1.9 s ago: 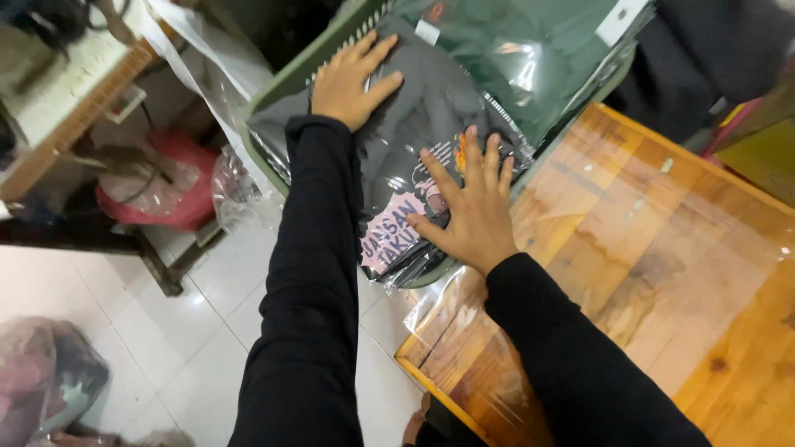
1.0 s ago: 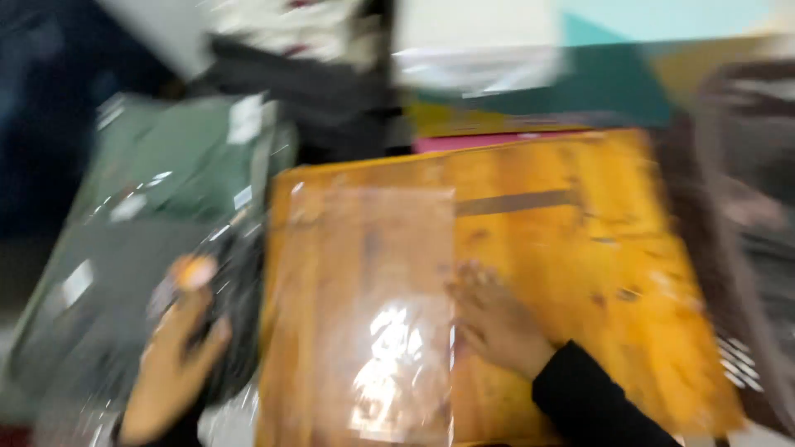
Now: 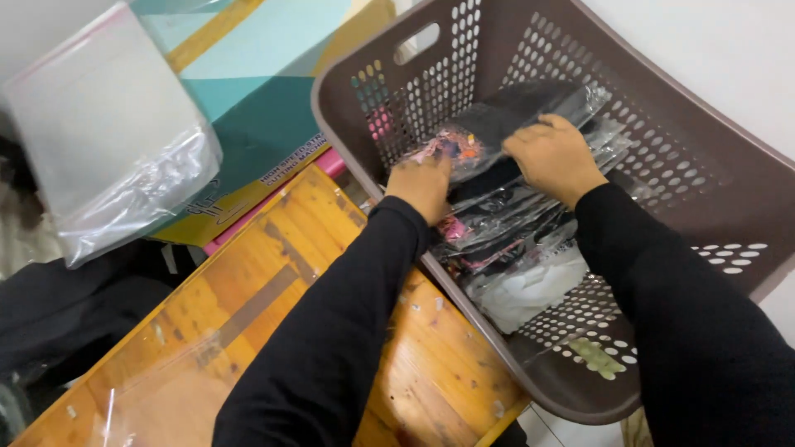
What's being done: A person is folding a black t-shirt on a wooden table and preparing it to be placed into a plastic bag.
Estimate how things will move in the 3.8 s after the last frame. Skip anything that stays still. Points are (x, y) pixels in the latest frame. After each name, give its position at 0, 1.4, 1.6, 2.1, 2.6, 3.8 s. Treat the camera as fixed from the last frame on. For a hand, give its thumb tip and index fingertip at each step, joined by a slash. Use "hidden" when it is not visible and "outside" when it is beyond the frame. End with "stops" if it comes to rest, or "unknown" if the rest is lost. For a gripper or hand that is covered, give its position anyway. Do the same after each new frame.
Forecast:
black printed t-shirt: (503, 130) (321, 360) (335, 344) (343, 332) (328, 353) (338, 351)
crinkled clear plastic bag: (503, 130) outside (240, 444) (269, 414) (248, 442) (278, 418)
left hand: (447, 200)/(442, 170) outside outside outside outside (197, 430)/(188, 437)
right hand: (510, 149)/(510, 152) outside outside/(339, 441) (333, 427)/(320, 361) (336, 429)/(322, 365) (390, 325)/(387, 305)

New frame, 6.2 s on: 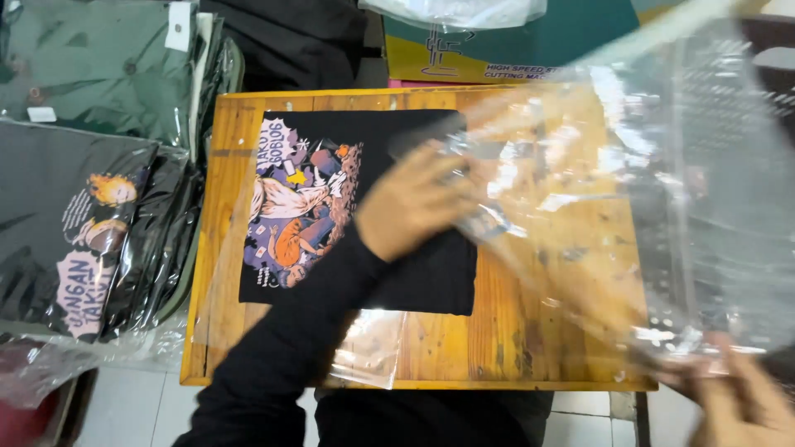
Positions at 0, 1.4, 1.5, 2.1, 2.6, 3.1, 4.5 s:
crinkled clear plastic bag: (621, 199) (425, 195) (428, 193) (429, 194) (433, 180) (432, 194) (200, 351)
left hand: (462, 203)/(480, 210) (327, 237)/(311, 225) (333, 236)/(297, 207) (335, 227)/(342, 210) (340, 180)/(318, 110) (358, 201)/(364, 181) (145, 349)/(136, 346)
right hand: (701, 362)/(717, 336) (539, 247)/(560, 206) (536, 241)/(550, 203) (531, 225)/(521, 198) (504, 194)/(536, 117) (517, 211)/(511, 197) (208, 381)/(187, 359)

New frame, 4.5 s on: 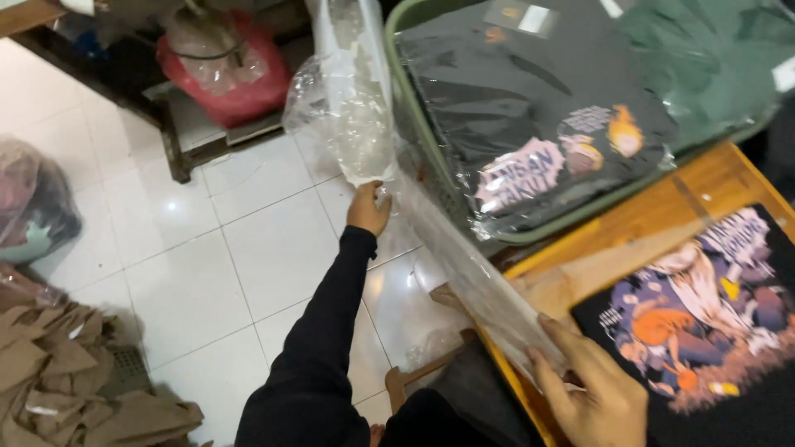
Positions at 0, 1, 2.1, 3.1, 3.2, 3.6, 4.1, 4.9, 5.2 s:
black printed t-shirt: (727, 354) (727, 354) (727, 354) (727, 354) (727, 354) (753, 398) outside outside outside
crinkled clear plastic bag: (462, 271) (389, 190) (354, 142) hidden hidden hidden hidden hidden hidden
flat clear plastic bag: (596, 267) (596, 267) (596, 267) (596, 267) (596, 267) (587, 376) (623, 371) (632, 348) (632, 326)
left hand: (389, 195)/(383, 183) (378, 124)/(369, 82) (372, 162)/(371, 145) (438, 190)/(441, 181) (517, 221)/(517, 209) (654, 365)/(698, 297) (641, 357)/(681, 300) (703, 319)/(721, 264) (698, 273)/(714, 230)
right hand: (536, 354)/(550, 324) (389, 262)/(385, 225) (388, 274)/(387, 233) (459, 313)/(478, 312) (601, 350)/(595, 331) outside outside outside outside

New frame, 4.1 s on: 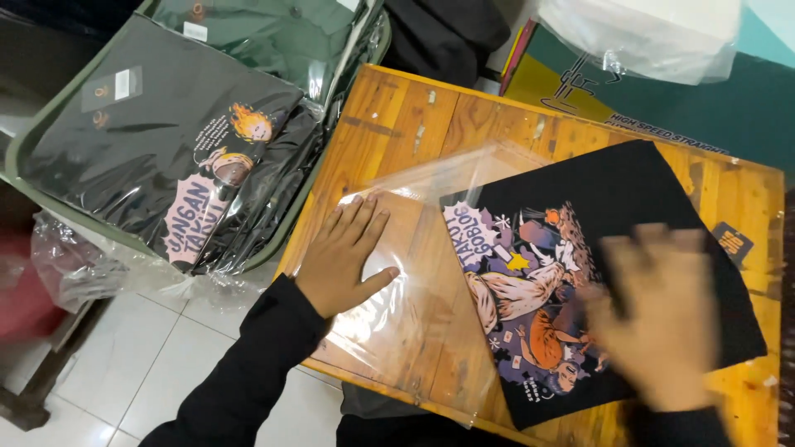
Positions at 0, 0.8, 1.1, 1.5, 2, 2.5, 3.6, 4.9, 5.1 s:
black printed t-shirt: (596, 276) (606, 326) (607, 324) (607, 328) (605, 338) (619, 328) (580, 290) (670, 372) (670, 372)
flat clear plastic bag: (410, 286) (416, 259) (415, 240) (407, 224) (400, 196) (400, 196) (395, 212) (453, 186) (462, 175)
left hand: (396, 271)/(386, 209) (426, 204)/(410, 156) (411, 172)/(397, 134) (429, 173)/(413, 113) (566, 219)/(533, 203) (593, 195)/(587, 149) (461, 189)/(434, 145) (427, 109)/(398, 77) (422, 108)/(404, 86)
right hand: (590, 294)/(610, 249) (513, 430)/(532, 365) (500, 443)/(513, 377) (517, 424)/(534, 375) (520, 423)/(516, 380) (582, 434)/(587, 396) (597, 263)/(627, 214) (548, 217)/(554, 209) (561, 207)/(577, 184)

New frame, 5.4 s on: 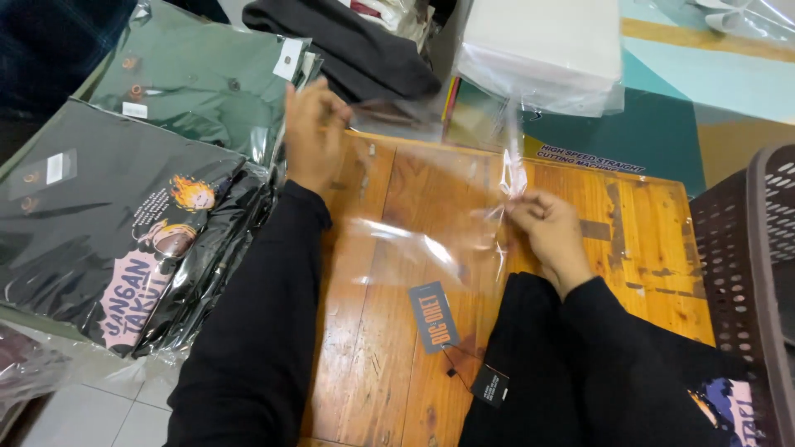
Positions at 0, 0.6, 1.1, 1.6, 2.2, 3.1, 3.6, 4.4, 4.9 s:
black printed t-shirt: (609, 379) (609, 379) (609, 379) (609, 379) (609, 379) (597, 401) (599, 410) (595, 411) (569, 402)
flat clear plastic bag: (416, 199) (397, 253) (342, 257) (344, 226) (340, 237) (372, 251) (388, 246) (382, 260) (382, 261)
left hand: (345, 111)/(337, 117) (282, 297)/(281, 303) (445, 299)/(444, 239) (387, 231)/(398, 205) (370, 220)/(381, 197) (443, 319)/(444, 253) (457, 337)/(458, 267) (425, 343)/(445, 308) (429, 337)/(454, 305)
right hand: (508, 210)/(510, 195) (512, 308)/(504, 317) (476, 271)/(469, 243) (435, 320)/(421, 262) (473, 352)/(456, 326) outside/(583, 402) (607, 361)/(609, 312) (567, 319)/(560, 315) (499, 305)/(491, 302)

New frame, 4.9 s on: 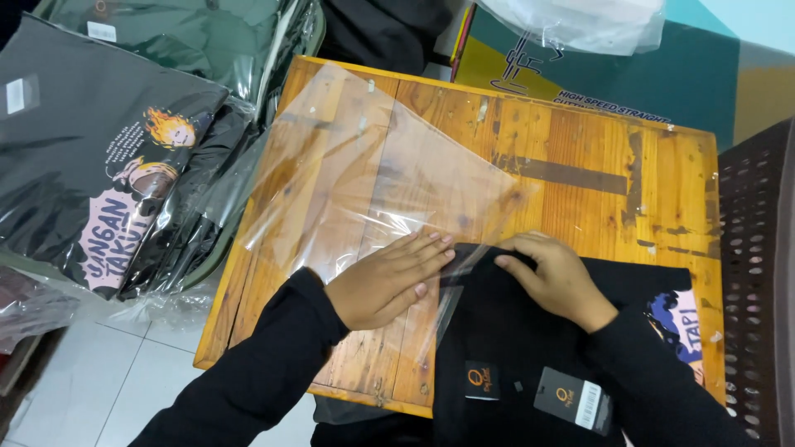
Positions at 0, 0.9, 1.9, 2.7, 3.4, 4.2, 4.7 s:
black printed t-shirt: (565, 354) (548, 305) (538, 300) (532, 295) (518, 293) (579, 335) (593, 334)
flat clear plastic bag: (379, 205) (381, 202) (399, 195) (409, 191) (399, 190) (350, 206) (351, 230)
left hand: (426, 286)/(454, 254) (423, 354)/(411, 315) (383, 332)/(393, 331) (378, 328)/(385, 338) (373, 324)/(381, 315) (347, 288)/(324, 240) (458, 293)/(431, 295)
right hand: (501, 256)/(493, 253) (434, 404)/(453, 364) (432, 345)/(429, 316) (398, 336)/(394, 302) (394, 350)/(389, 324) outside/(517, 411) (501, 440)/(487, 379)

